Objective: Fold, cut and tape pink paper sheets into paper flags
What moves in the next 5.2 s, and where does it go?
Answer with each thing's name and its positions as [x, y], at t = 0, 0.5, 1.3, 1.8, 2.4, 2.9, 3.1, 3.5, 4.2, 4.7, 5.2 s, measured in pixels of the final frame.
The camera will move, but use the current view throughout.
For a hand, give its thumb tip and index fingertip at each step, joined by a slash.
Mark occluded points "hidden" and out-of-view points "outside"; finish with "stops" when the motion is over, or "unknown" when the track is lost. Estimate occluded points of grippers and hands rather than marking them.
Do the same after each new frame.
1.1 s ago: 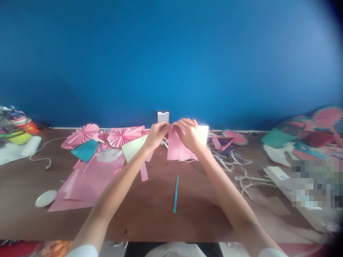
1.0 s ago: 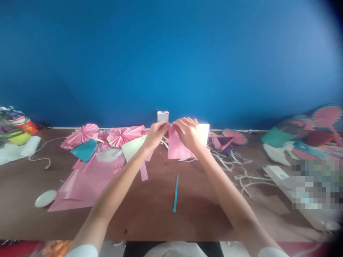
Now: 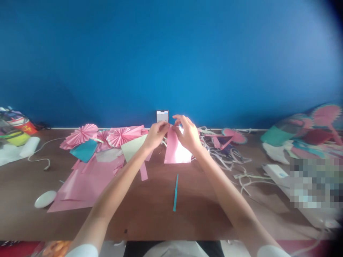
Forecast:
pink paper sheet: [176, 146] [173, 148] [170, 150] [167, 150] [165, 153] [165, 153] [164, 153] [163, 155] [166, 154] [168, 155] [168, 152]
left hand: [171, 124]/[171, 130] [172, 128]/[172, 130] [169, 126]/[171, 130] [171, 129]/[170, 133] [169, 132]/[169, 136] [168, 131]/[169, 135] [167, 131]/[171, 134] [166, 131]/[172, 133] [168, 131]/[170, 135] stops
right hand: [176, 127]/[172, 118] [176, 127]/[171, 122] [174, 128]/[170, 124] [174, 128]/[172, 121] [173, 131]/[165, 125] [173, 131]/[164, 125] [173, 132]/[163, 126] [173, 132]/[163, 128] [174, 131]/[166, 126] [175, 130]/[165, 126] [174, 130]/[167, 120]

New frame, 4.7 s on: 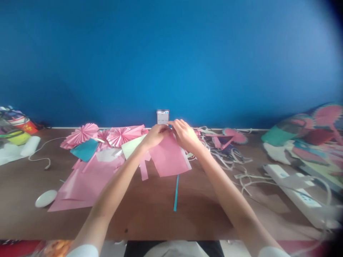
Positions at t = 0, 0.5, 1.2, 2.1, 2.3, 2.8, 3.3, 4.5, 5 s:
right hand: [176, 130]/[166, 126] [176, 130]/[168, 120] [176, 129]/[168, 119] [175, 129]/[168, 122] [175, 129]/[168, 123] [177, 129]/[169, 125] [178, 129]/[169, 124] [174, 131]/[174, 123] [174, 131]/[172, 122]

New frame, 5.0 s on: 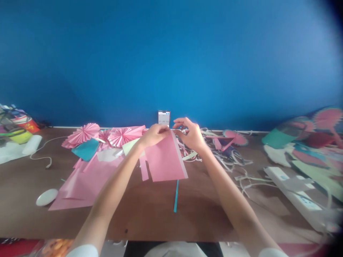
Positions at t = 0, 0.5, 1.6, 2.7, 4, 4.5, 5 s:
pink paper sheet: [165, 157] [166, 159] [162, 163] [170, 142] [168, 137] [162, 109] [167, 122]
left hand: [171, 132]/[170, 136] [174, 133]/[174, 136] [175, 134]/[176, 137] [165, 121]/[165, 126] [176, 133]/[177, 125] [152, 117]/[147, 114] [157, 128]/[160, 111]
right hand: [176, 131]/[174, 123] [178, 133]/[170, 128] [179, 135]/[168, 129] [178, 137]/[176, 130] [178, 130]/[175, 131] [175, 144]/[172, 143] [170, 153]/[169, 150]

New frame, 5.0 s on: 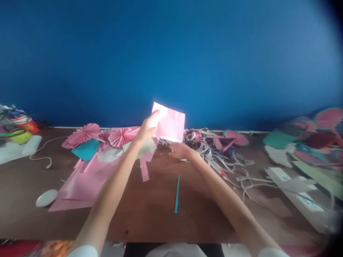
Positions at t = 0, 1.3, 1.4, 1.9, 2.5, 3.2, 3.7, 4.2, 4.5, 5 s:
pink paper sheet: [168, 123] [167, 142] [167, 143] [167, 141] [168, 144] [172, 143] [178, 146] [174, 145] stops
pale green paper strip: hidden [185, 122] [183, 124] [175, 127] [172, 126] [174, 137] [177, 130] hidden hidden hidden
left hand: [158, 129]/[161, 111] [164, 131]/[167, 126] [166, 131]/[170, 128] [168, 121]/[169, 128] [172, 125]/[174, 131] [174, 128]/[176, 128] [177, 130]/[174, 120] [176, 128]/[178, 124] stops
right hand: [171, 154]/[170, 150] [186, 126]/[188, 123] [185, 127]/[186, 121] [181, 135]/[178, 128] [173, 129]/[174, 132] [177, 136]/[181, 140] [179, 130]/[180, 135] stops

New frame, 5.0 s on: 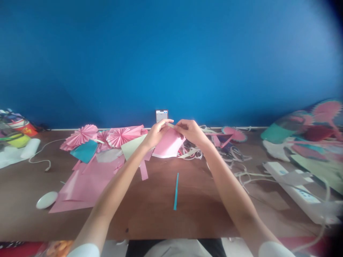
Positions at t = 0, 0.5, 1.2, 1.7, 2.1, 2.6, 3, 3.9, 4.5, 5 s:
pink paper sheet: [168, 143] [168, 143] [165, 136] [163, 133] [162, 135] [162, 136] [164, 135] [166, 144] [166, 139] [167, 141]
pale green paper strip: hidden hidden [170, 121] [170, 120] [169, 120] [168, 119] [168, 119] [168, 128] [169, 125] [170, 123]
left hand: [170, 126]/[173, 122] [170, 125]/[174, 125] [160, 118]/[164, 119] [158, 116]/[161, 117] [158, 116]/[161, 116] [157, 115]/[160, 114] [154, 114]/[159, 113] [161, 128]/[163, 125] stops
right hand: [173, 126]/[176, 131] [173, 127]/[176, 132] [182, 125]/[183, 129] [183, 125]/[185, 129] [182, 125]/[182, 127] [181, 125]/[182, 128] [182, 125]/[182, 128] [179, 130]/[180, 132] [181, 122]/[178, 124] [182, 121]/[180, 124]

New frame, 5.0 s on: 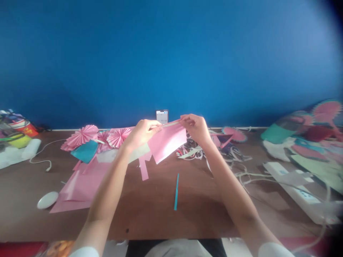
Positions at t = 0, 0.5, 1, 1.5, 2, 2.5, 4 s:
left hand: [164, 129]/[164, 128] [165, 131]/[166, 130] [164, 133]/[166, 131] [162, 133]/[163, 134] [162, 131]/[160, 134] [159, 130]/[158, 134] [164, 132]/[160, 138]
right hand: [182, 122]/[181, 124] [183, 121]/[181, 123] [181, 121]/[181, 123] [179, 121]/[180, 124] [180, 120]/[189, 118] [183, 118]/[188, 118] [179, 120]/[180, 120]

